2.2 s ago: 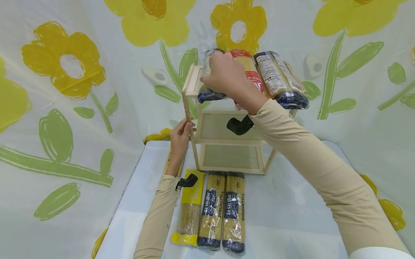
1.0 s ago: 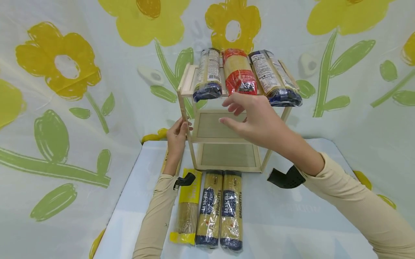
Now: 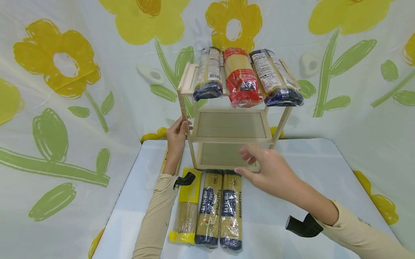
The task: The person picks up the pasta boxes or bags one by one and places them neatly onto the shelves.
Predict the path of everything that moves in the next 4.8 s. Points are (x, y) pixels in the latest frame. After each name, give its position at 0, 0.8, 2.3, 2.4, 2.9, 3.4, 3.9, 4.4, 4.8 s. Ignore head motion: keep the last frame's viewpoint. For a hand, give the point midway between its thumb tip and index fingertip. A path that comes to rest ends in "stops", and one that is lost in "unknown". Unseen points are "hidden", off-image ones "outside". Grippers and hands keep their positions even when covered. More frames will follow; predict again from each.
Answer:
navy-labelled La Sicilia spaghetti bag: (231, 209) (231, 209) (233, 208) (233, 209) (241, 210) (251, 200) (259, 191) (265, 182) (267, 164)
right hand: (237, 165) (235, 192) (231, 206) (232, 207) (239, 206) (249, 197) (257, 187) (265, 179) (267, 161)

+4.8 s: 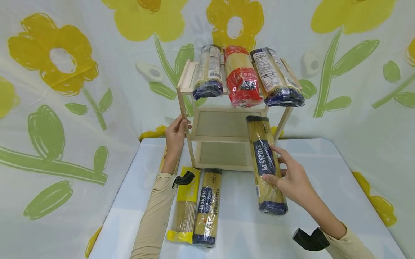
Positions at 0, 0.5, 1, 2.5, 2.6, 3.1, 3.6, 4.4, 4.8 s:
navy-labelled La Sicilia spaghetti bag: (267, 165) (260, 141) (256, 127) stops
right hand: (267, 161) (261, 137) (256, 121) (238, 142) (235, 148) (229, 166) (218, 185) (205, 198) (208, 199)

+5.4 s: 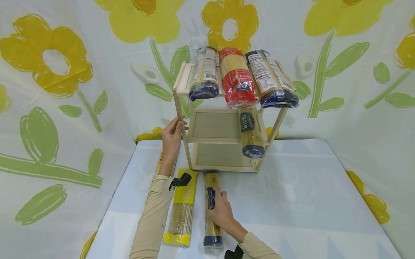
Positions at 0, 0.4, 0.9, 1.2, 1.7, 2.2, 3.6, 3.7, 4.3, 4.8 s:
navy-labelled La Sicilia spaghetti bag: (213, 209) (220, 205) (224, 202) (225, 200) (231, 184) (234, 158) (228, 128) stops
left hand: (181, 118) (180, 118) (180, 118) (181, 118) (181, 118) (181, 118) (181, 118) (181, 118) (181, 119) (181, 127)
right hand: (211, 199) (217, 196) (221, 192) (221, 189) (227, 174) (231, 148) (224, 112) (223, 113) (225, 119) (261, 121)

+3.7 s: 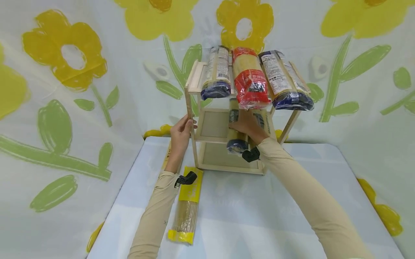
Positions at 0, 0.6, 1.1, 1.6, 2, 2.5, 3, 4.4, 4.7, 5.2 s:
bright yellow and clear spaghetti bag: (187, 205) (187, 205) (187, 205) (187, 205) (187, 205) (190, 203) (190, 203) (194, 204) (196, 203) (197, 190)
left hand: (191, 117) (191, 117) (191, 126) (187, 156) (188, 180) (192, 205) (193, 209) (192, 212) (194, 212) (194, 200)
right hand: (233, 113) (235, 119) (272, 123) (292, 113) (290, 116) stops

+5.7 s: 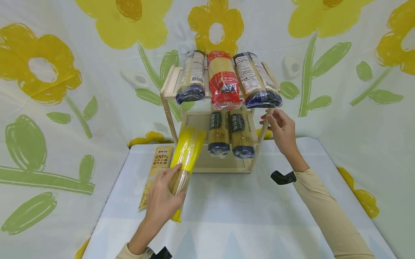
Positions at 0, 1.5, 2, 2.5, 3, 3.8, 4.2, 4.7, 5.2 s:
bright yellow and clear spaghetti bag: (184, 170) (196, 123) stops
left hand: (181, 179) (195, 122) (198, 122) (199, 127) (191, 129) (163, 152) (160, 166) (153, 179) (155, 187)

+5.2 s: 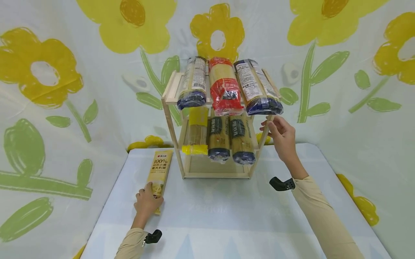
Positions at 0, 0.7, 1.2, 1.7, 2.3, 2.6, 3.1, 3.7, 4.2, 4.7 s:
pale yellow 100% pasta packet: (157, 180) (156, 177) (156, 182) (157, 195) (163, 213) (178, 213) (197, 194) (202, 173) (207, 164) (214, 166)
left hand: (154, 192) (150, 187) (148, 194) (148, 210) (150, 232) (162, 232) (182, 212) (193, 183) (205, 168) (214, 164)

